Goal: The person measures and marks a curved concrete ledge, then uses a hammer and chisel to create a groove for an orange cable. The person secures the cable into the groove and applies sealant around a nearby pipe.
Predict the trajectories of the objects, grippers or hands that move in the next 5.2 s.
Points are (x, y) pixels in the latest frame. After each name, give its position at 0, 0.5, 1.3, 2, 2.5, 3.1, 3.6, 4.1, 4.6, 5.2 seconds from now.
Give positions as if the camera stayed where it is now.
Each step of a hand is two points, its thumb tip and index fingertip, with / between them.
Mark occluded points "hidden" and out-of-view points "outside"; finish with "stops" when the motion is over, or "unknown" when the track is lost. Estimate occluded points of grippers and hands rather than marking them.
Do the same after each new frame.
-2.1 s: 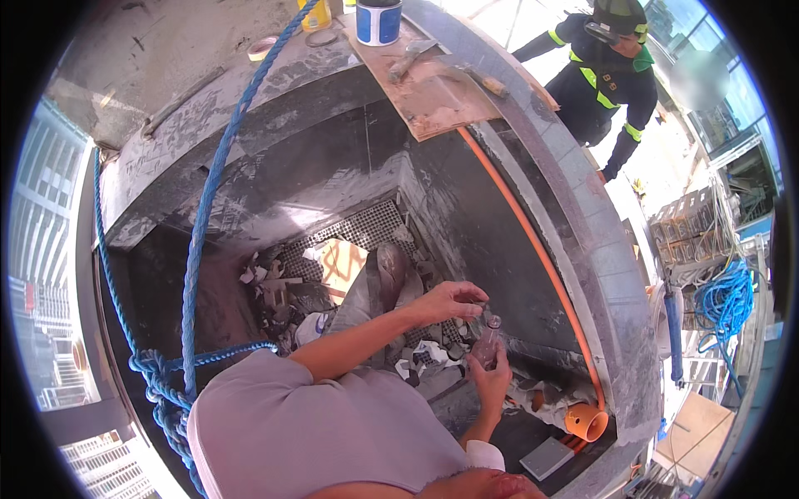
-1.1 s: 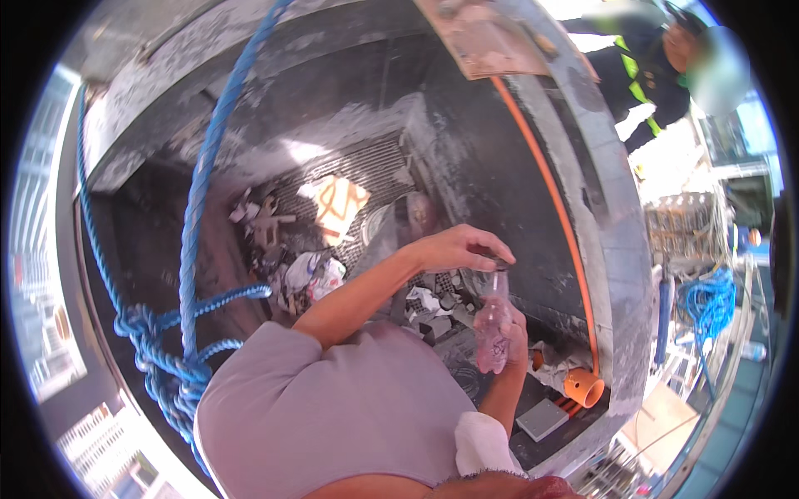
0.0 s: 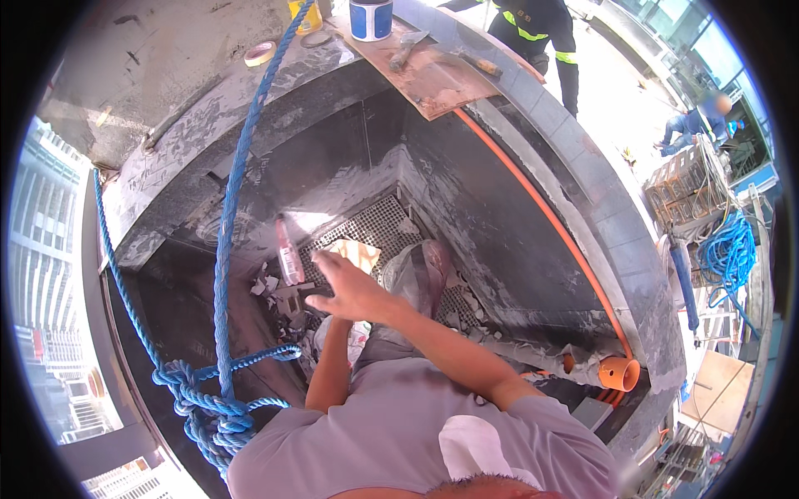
left hand: (360, 300)/(362, 301) (324, 319)/(322, 323) (477, 220)/(484, 214) (485, 131)/(495, 120) (500, 68)/(503, 65) (506, 71)/(495, 63) (510, 67)/(501, 63) (522, 75)/(494, 61) (516, 70)/(511, 65) (526, 76)/(496, 62)
right hand: (312, 298)/(313, 251) (522, 299)/(523, 296) (552, 348)/(538, 360) (676, 262)/(664, 270) (665, 263)/(656, 268) (666, 265)/(656, 273) (668, 263)/(657, 268) (667, 263)/(658, 269) (664, 261)/(661, 264) (671, 263)/(661, 269)

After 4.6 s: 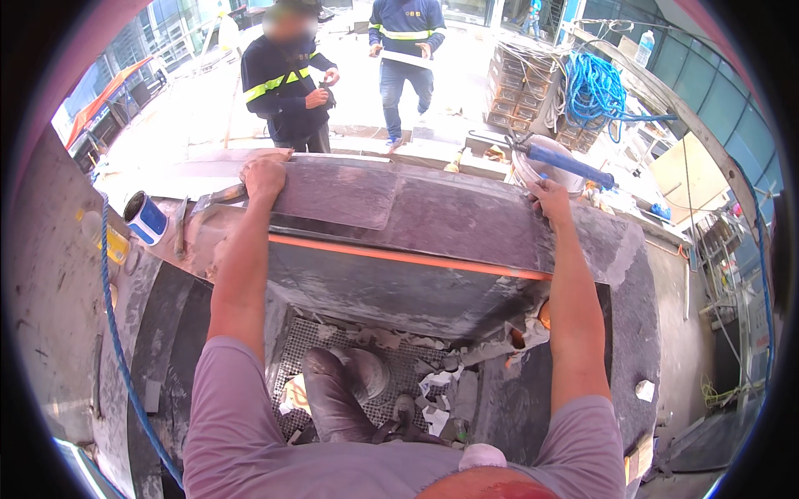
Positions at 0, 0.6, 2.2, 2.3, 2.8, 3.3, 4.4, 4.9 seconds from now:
left hand: (278, 158)/(276, 156) (289, 155)/(265, 163) (197, 299)/(209, 283) (181, 278)/(194, 264) (185, 257)/(200, 246) (183, 246)/(199, 235) (196, 243)/(203, 237) (202, 236)/(202, 236)
right hand: (529, 183)/(530, 187) (538, 176)/(536, 189) (543, 188)/(540, 186) (540, 183)/(537, 182) (538, 183)/(537, 184) (542, 185)/(538, 184) (358, 200)/(376, 159) (354, 182)/(382, 156)

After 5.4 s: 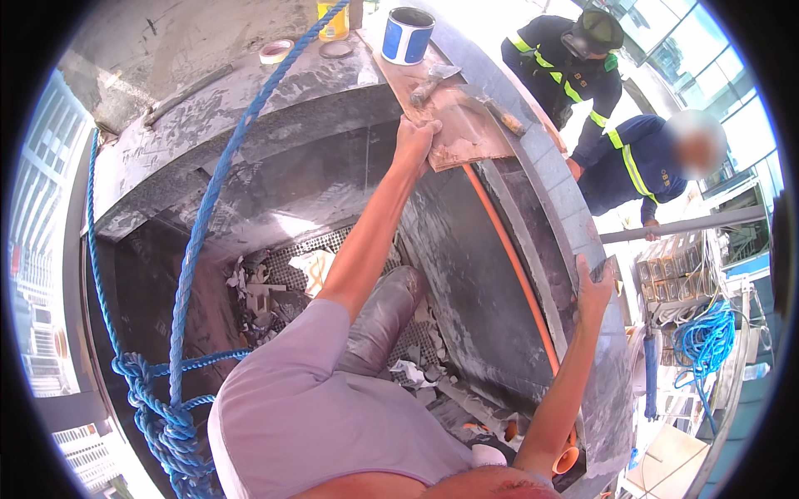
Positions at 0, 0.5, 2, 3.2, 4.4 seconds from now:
left hand: (441, 122)/(425, 110) (433, 96)/(424, 88) (295, 251)/(302, 256) (524, 121)/(519, 127) (657, 343)/(652, 344)
right hand: (578, 254)/(607, 260) (573, 229)/(604, 240) (605, 217)/(601, 221) (613, 362)/(615, 364) (608, 462)/(612, 471)

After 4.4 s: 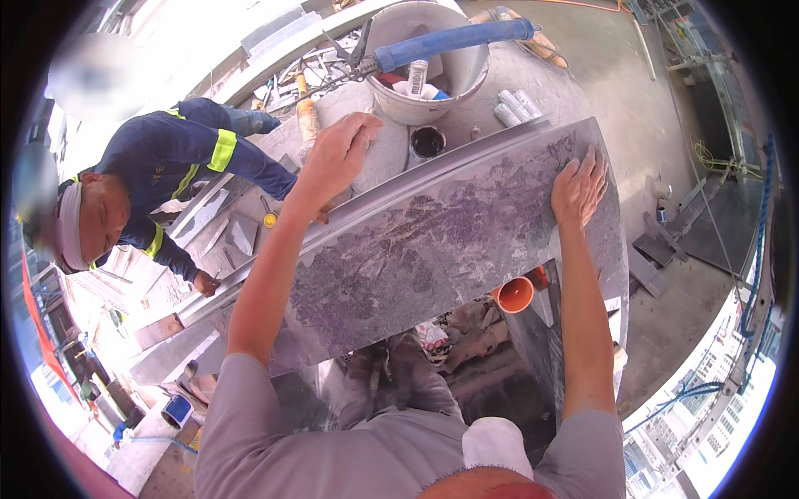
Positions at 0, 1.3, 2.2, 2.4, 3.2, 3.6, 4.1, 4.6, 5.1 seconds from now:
tape measure: hidden (405, 110) (444, 85) (455, 79) (246, 415) (376, 372) (413, 361) (426, 365) (439, 344)
left hand: (369, 130)/(374, 123) (419, 94)/(413, 83) (429, 96)/(430, 87) (452, 82)/(451, 70) (244, 424)/(229, 412) (373, 379)/(367, 363) (409, 370)/(411, 350) (423, 369)/(418, 354) (392, 367)/(383, 364)

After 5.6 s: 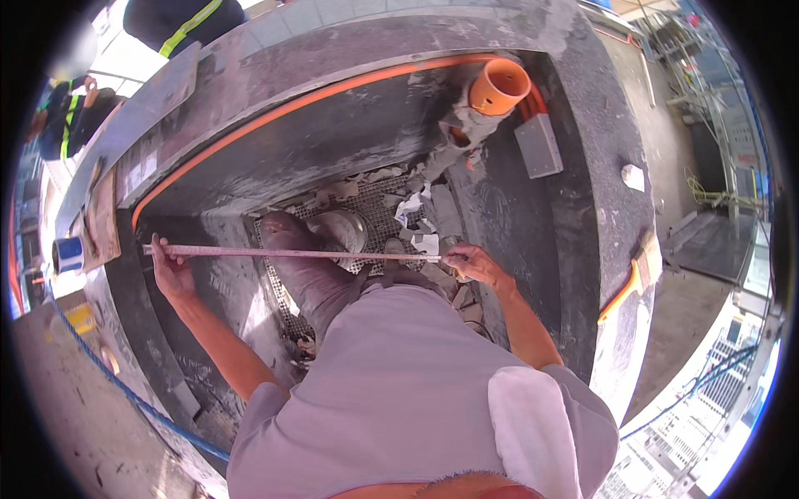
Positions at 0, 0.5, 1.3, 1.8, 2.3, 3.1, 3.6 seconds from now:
tape measure: (454, 257) (466, 246) hidden hidden (695, 331) (649, 313) (625, 343)
left hand: (154, 247)/(156, 232) (257, 220)/(264, 209) (211, 206)/(212, 208) (172, 177)/(180, 166) (158, 170)/(164, 166) (162, 168)/(170, 159) (162, 169)/(170, 155)
right hand: (448, 261)/(448, 258) (456, 248)/(457, 244) (725, 287)/(724, 286) (694, 271)/(699, 267) (701, 286)/(707, 282) (661, 285)/(663, 285) (629, 317)/(632, 314)

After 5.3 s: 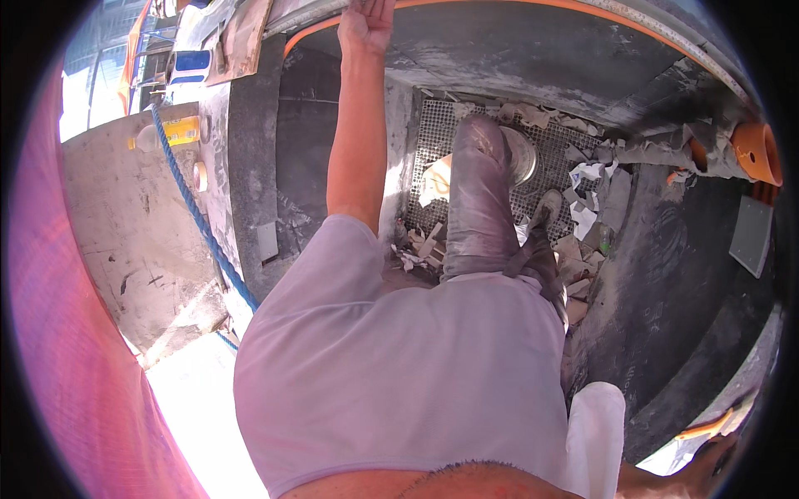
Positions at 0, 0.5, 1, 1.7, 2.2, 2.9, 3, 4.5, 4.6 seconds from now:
left hand: outside (349, 0)/outside (341, 4)/outside outside outside outside outside outside outside

